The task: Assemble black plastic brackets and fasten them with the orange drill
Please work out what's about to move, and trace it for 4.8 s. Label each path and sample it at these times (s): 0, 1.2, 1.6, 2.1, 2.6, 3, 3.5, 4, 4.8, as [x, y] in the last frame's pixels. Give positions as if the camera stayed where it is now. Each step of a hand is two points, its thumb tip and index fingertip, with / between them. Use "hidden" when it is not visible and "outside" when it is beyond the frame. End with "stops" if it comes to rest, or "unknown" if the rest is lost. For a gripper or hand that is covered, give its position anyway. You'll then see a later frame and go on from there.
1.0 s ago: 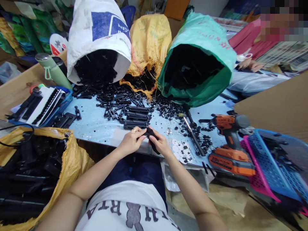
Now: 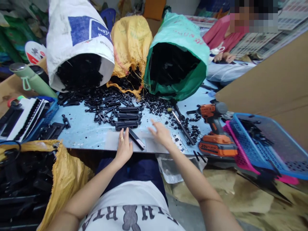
black plastic folding bracket: [136, 139] [137, 142] [137, 140] [141, 142] [142, 143] [137, 141] [137, 141] [143, 140] [143, 139]
left hand: [131, 138]/[132, 127] [143, 151]/[140, 136] [141, 143]/[139, 135] [139, 103]/[140, 101] [137, 103]/[136, 102] [123, 135]/[122, 138] [127, 138]/[129, 134] [141, 146]/[142, 137] [144, 146]/[144, 137]
right hand: [151, 126]/[152, 118] [148, 147]/[151, 144] [148, 141]/[151, 140] [153, 147]/[155, 144] [161, 115]/[160, 112] [151, 133]/[153, 132] [148, 138]/[147, 136] [149, 145]/[147, 135] [150, 147]/[147, 138]

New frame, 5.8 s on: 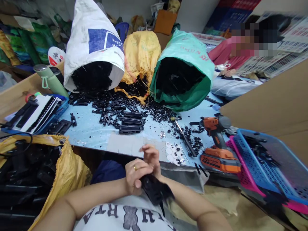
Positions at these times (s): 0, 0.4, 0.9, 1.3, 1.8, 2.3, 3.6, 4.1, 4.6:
black plastic folding bracket: [155, 189] [132, 144] [128, 132] stops
black plastic folding bracket: hidden hidden hidden hidden hidden [141, 144] [185, 144] [222, 148] [304, 159]
small black plastic link arm: [73, 120] [73, 120] [73, 120] [73, 120] [75, 124] [135, 137] [121, 139] [154, 172] hidden
left hand: [138, 187]/[152, 173] [134, 147]/[135, 141] [107, 117]/[102, 112] [77, 121]/[73, 118] [81, 130]/[75, 130] [135, 141]/[138, 135] [127, 142]/[125, 145] [154, 171]/[153, 171] [128, 130]/[127, 126]
right hand: [156, 165]/[141, 155] [146, 113]/[146, 112] [132, 90]/[131, 90] [131, 127]/[122, 124] [130, 144]/[130, 136] [141, 135]/[139, 128] [171, 149]/[173, 140] unknown

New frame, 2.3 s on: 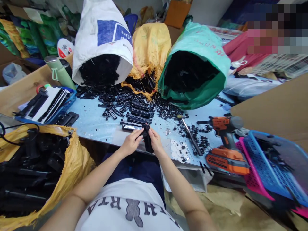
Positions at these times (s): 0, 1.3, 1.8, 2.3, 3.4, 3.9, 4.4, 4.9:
black plastic folding bracket: [148, 139] [194, 141] [236, 148] outside [155, 133] [143, 142] [150, 138] [145, 138]
small black plastic link arm: [141, 132] [129, 133] [162, 167] hidden [138, 134] [130, 134] [141, 133] [135, 136]
left hand: [141, 136]/[145, 130] [135, 136]/[132, 139] [161, 165]/[159, 166] [135, 125]/[134, 120] [137, 138]/[137, 133] [134, 128]/[136, 133] [143, 134]/[146, 128] [135, 134]/[133, 126]
right hand: [148, 130]/[145, 124] [179, 145]/[180, 137] unknown

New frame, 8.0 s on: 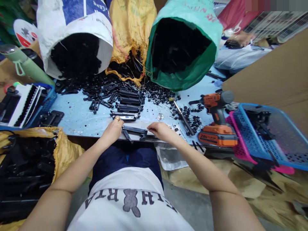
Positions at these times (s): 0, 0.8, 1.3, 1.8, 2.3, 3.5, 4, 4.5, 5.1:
black plastic folding bracket: [135, 133] [135, 132] [136, 134] [139, 132] [143, 135] [125, 131] stops
left hand: [121, 124]/[124, 126] [120, 126]/[125, 127] [123, 129]/[126, 125] [133, 133]/[135, 127] [141, 140]/[143, 130] [133, 128]/[130, 116] [133, 122]/[127, 113] [135, 108]/[128, 101] [137, 100]/[132, 95]
right hand: [151, 130]/[147, 130] [149, 130]/[148, 133] [149, 130]/[147, 130] [146, 132]/[145, 131] [148, 140]/[147, 131] unknown

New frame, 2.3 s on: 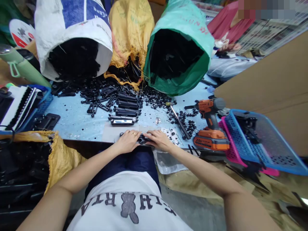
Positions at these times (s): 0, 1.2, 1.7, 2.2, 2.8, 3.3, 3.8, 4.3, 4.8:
orange cordless drill: [212, 123] [212, 123] [212, 123] [212, 123] [211, 123] [207, 124] [156, 83] [130, 76] [126, 84]
black plastic folding bracket: [141, 139] [121, 134] stops
left hand: [140, 144]/[142, 134] [132, 132]/[129, 120] [132, 126]/[125, 116] [135, 112]/[127, 104] [136, 104]/[131, 99] [137, 111]/[132, 103] [140, 114]/[136, 104] stops

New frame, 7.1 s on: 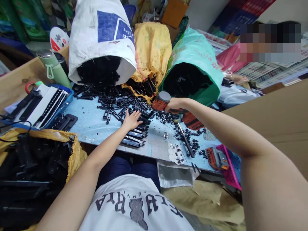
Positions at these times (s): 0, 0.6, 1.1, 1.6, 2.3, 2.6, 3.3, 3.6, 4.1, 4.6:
orange cordless drill: [176, 109] [172, 114] [169, 120] [170, 130] [168, 139] [188, 142] [216, 146] [219, 146] [219, 146] [221, 149]
black plastic folding bracket: [132, 137] [132, 137] [132, 137] [132, 137] [132, 137] [132, 137] [132, 137] [132, 137] [132, 137] [139, 132]
black plastic folding bracket: [131, 144] [131, 144] [131, 144] [131, 144] [131, 144] [131, 144] [131, 144] [131, 144] [135, 140] [146, 138]
left hand: [142, 121]/[142, 114] [142, 121]/[142, 114] [141, 120]/[142, 113] [138, 148]/[139, 132] [138, 146]/[139, 131] [141, 145]/[142, 137] [143, 144]/[143, 142] [143, 145]/[143, 142] [134, 143]/[133, 140] [137, 136]/[136, 133]
right hand: [165, 113]/[167, 112] [164, 119]/[165, 119] [161, 126]/[161, 125] [161, 136]/[162, 133] [159, 145]/[159, 142] unknown

